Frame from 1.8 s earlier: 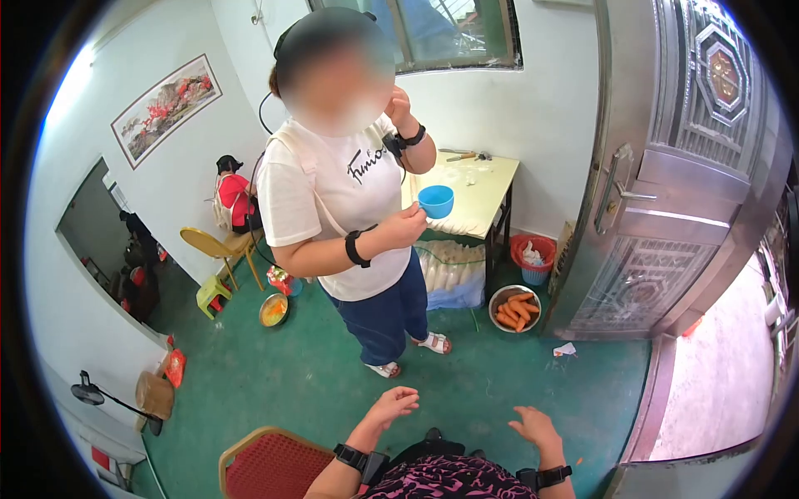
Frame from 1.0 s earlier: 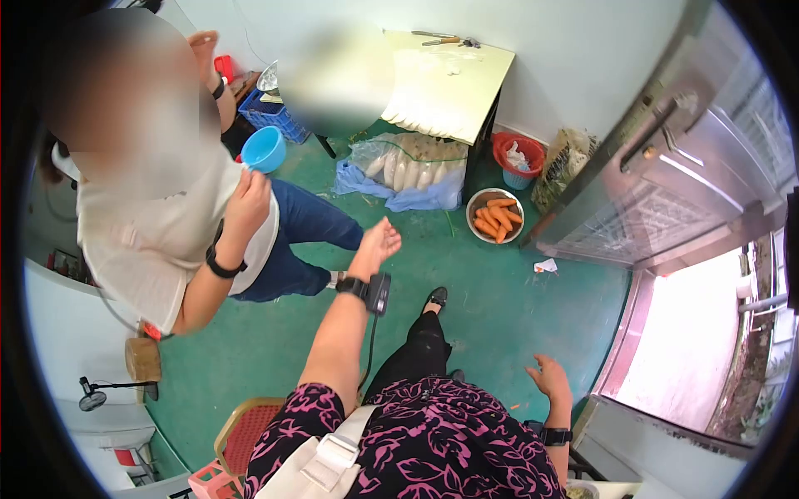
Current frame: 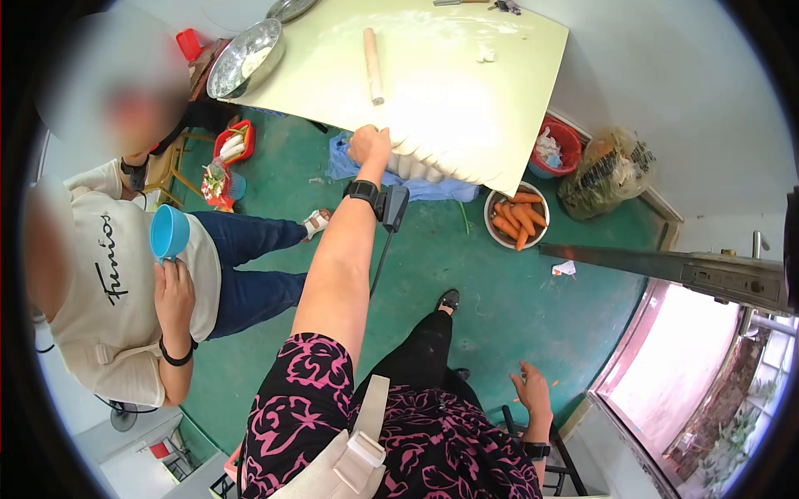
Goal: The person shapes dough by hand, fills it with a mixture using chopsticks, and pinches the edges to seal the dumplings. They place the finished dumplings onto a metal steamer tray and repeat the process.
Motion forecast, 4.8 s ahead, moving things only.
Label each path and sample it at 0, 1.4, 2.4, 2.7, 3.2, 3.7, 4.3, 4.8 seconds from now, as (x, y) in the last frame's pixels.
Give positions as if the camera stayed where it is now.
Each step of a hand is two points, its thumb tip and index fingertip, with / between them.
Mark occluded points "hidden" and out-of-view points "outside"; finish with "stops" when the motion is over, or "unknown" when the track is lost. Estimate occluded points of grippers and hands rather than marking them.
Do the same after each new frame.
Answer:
white dough wrapper: hidden hidden (366, 134) (361, 142) (363, 121) (398, 164) (571, 470) outside
left hand: (387, 131)/(375, 137) (410, 128)/(401, 125) (343, 132)/(355, 131) (336, 144)/(349, 139) (362, 121)/(364, 114) (361, 146)/(377, 143) (570, 472)/(579, 465) outside
right hand: (513, 377)/(523, 364) (500, 374)/(509, 361) (375, 140)/(384, 121) (370, 149)/(378, 134) (364, 113)/(368, 112) (407, 149)/(407, 148) (582, 476)/(583, 462) outside

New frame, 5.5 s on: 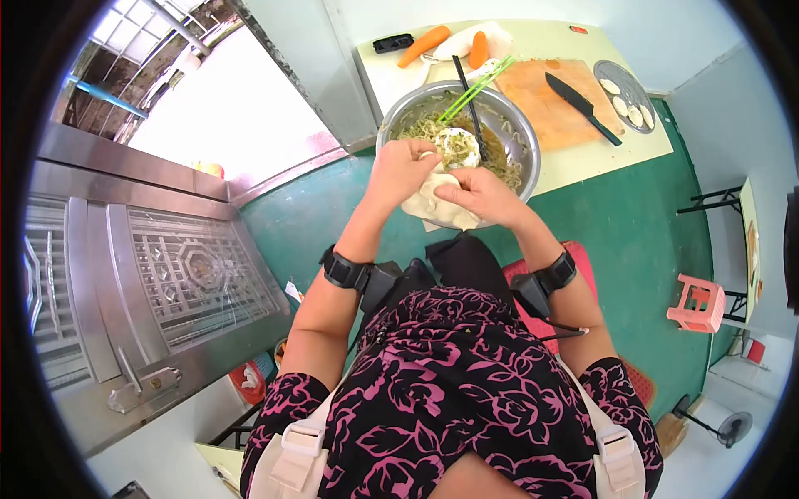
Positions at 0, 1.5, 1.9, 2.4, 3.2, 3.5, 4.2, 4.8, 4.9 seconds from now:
white dough wrapper: (438, 202) (565, 61) (572, 71) (572, 75) (577, 82) (573, 82) (570, 73) (575, 79) (577, 78)
left hand: (436, 158)/(429, 146) (560, 58)/(553, 55) (566, 66)/(556, 66) (570, 74)/(558, 70) (580, 86)/(568, 79) (572, 83)/(559, 85) (558, 76)/(551, 77) (569, 70)/(562, 77) (573, 66)/(566, 72)
right hand: (438, 192)/(442, 194) (583, 79)/(567, 79) (573, 65)/(567, 62) (575, 61)/(567, 58) (571, 64)/(572, 61) (573, 66)/(572, 63) (584, 58)/(584, 54) stops

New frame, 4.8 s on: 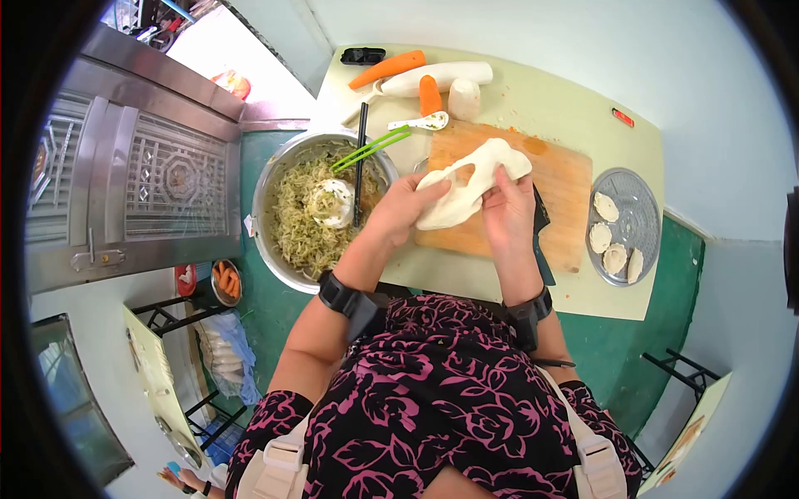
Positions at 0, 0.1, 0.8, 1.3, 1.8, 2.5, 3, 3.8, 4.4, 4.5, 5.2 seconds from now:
white dough wrapper: (457, 197) (455, 198) (419, 234) (312, 214) (322, 236) (335, 231) (279, 223) (272, 260) (279, 255) (279, 250) (285, 264)
white dough wrapper: hidden hidden (487, 168) (444, 185) (412, 211) (395, 212) (391, 207) stops
left hand: (448, 181)/(451, 184) (452, 180)/(459, 179) (433, 222)/(431, 215) (286, 190)/(307, 184) (302, 220)/(319, 215) (314, 210)/(338, 203) (257, 218)/(277, 212) (253, 238)/(273, 237) (255, 234)/(275, 232) (254, 229)/(275, 230) (272, 236)/(294, 242)
right hand: (503, 167)/(509, 151) (496, 167)/(505, 155) (492, 163)/(495, 150) (438, 185)/(436, 173) (405, 203)/(409, 204) (387, 191)/(381, 188) (289, 217)/(291, 205) (278, 232)/(281, 237) (290, 236)/(291, 238) (286, 237)/(288, 236) (287, 235)/(298, 235)

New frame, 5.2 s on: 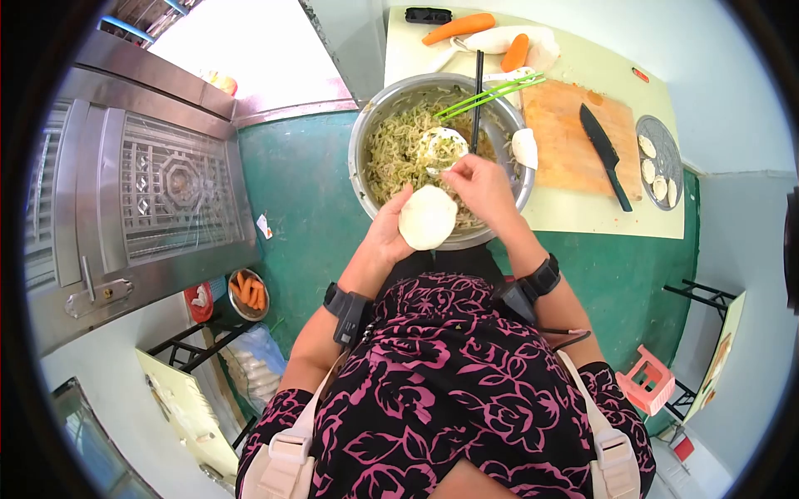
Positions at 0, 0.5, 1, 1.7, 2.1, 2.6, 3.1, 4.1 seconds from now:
white dough wrapper: (427, 217) (374, 208) (357, 203) (360, 214) (352, 211) (375, 191) (403, 187) (389, 186)
pair of green chopsticks: (489, 96) (489, 95) (506, 125) (483, 189) (495, 196) (502, 185) (479, 209) (518, 207)
left hand: (405, 186)/(436, 189) (347, 188)/(371, 182) (332, 187)/(355, 178) (336, 196)/(358, 189) (326, 195)/(350, 187) (344, 173)/(374, 165) (398, 175)/(403, 166) (371, 168)/(388, 163)
right hand: (447, 175)/(454, 176) (503, 72)/(504, 76) (503, 128)/(493, 118) (492, 182)/(487, 181) (512, 187)/(508, 187) (535, 181)/(526, 181) (475, 210)/(473, 202) (532, 204)/(529, 195)

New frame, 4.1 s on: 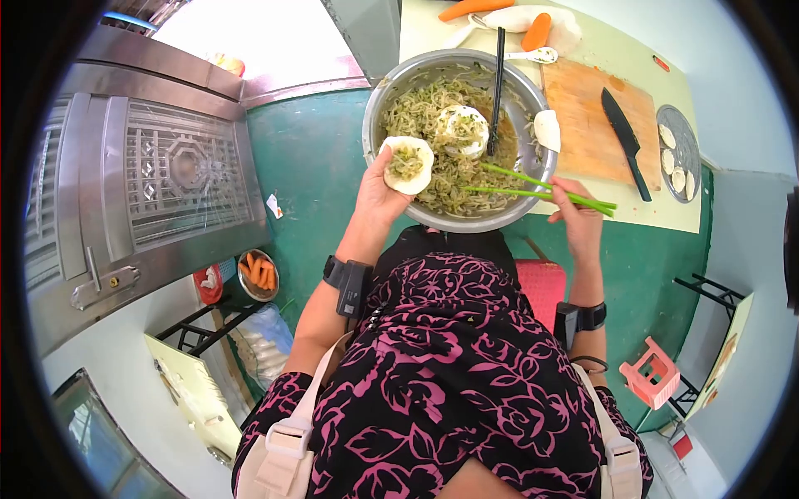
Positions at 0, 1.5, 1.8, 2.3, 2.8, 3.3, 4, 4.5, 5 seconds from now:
white dough wrapper: (406, 165) hidden (401, 168) (418, 171) (414, 166) (419, 174) stops
pair of green chopsticks: (542, 191) (539, 201) (555, 204) (529, 181) (523, 187) (518, 190) (530, 183) (530, 184) (520, 194)
right hand: (557, 189)/(554, 179) (560, 200)/(555, 196) (584, 206)/(577, 203) (575, 187)/(567, 181) (561, 191)/(555, 183) (559, 191)/(552, 185) (573, 190)/(567, 183) (572, 189)/(566, 184) (562, 193)/(555, 187)

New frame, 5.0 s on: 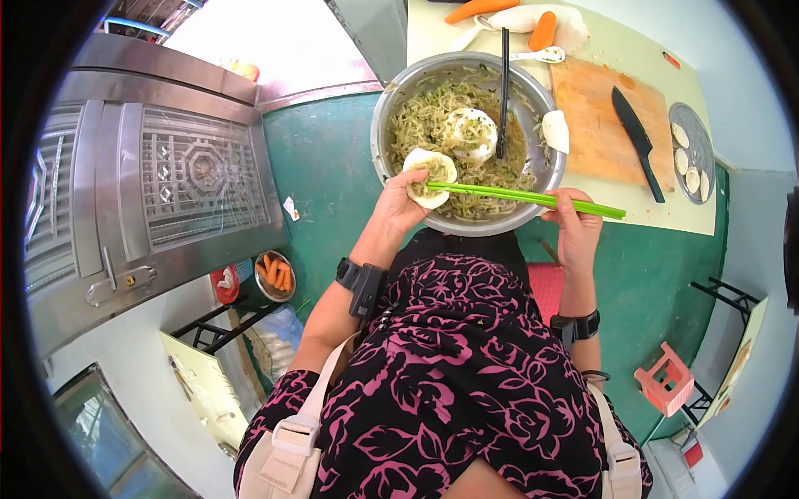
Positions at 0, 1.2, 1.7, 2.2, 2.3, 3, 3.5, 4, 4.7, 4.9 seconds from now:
white dough wrapper: (428, 177) (434, 181) (449, 183) (465, 192) (464, 192) (475, 185) (477, 187) (475, 193) stops
pair of green chopsticks: (526, 197) (559, 202) (555, 168) (535, 165) (535, 165) (545, 163) stops
left hand: (426, 172)/(433, 157) (429, 171)/(437, 159) (443, 175)/(453, 161) (462, 182)/(471, 168) (460, 182)/(468, 169) (466, 173)/(483, 160) (473, 182)/(484, 164) (480, 191)/(486, 170) (473, 188)/(487, 175) (473, 190)/(486, 177)
right hand: (567, 195)/(561, 190) (579, 203)/(577, 199) (564, 172)/(569, 169) (551, 193)/(562, 182) (548, 195)/(561, 183) (510, 194)/(503, 176) (503, 199)/(501, 173) (503, 203)/(502, 182) stops

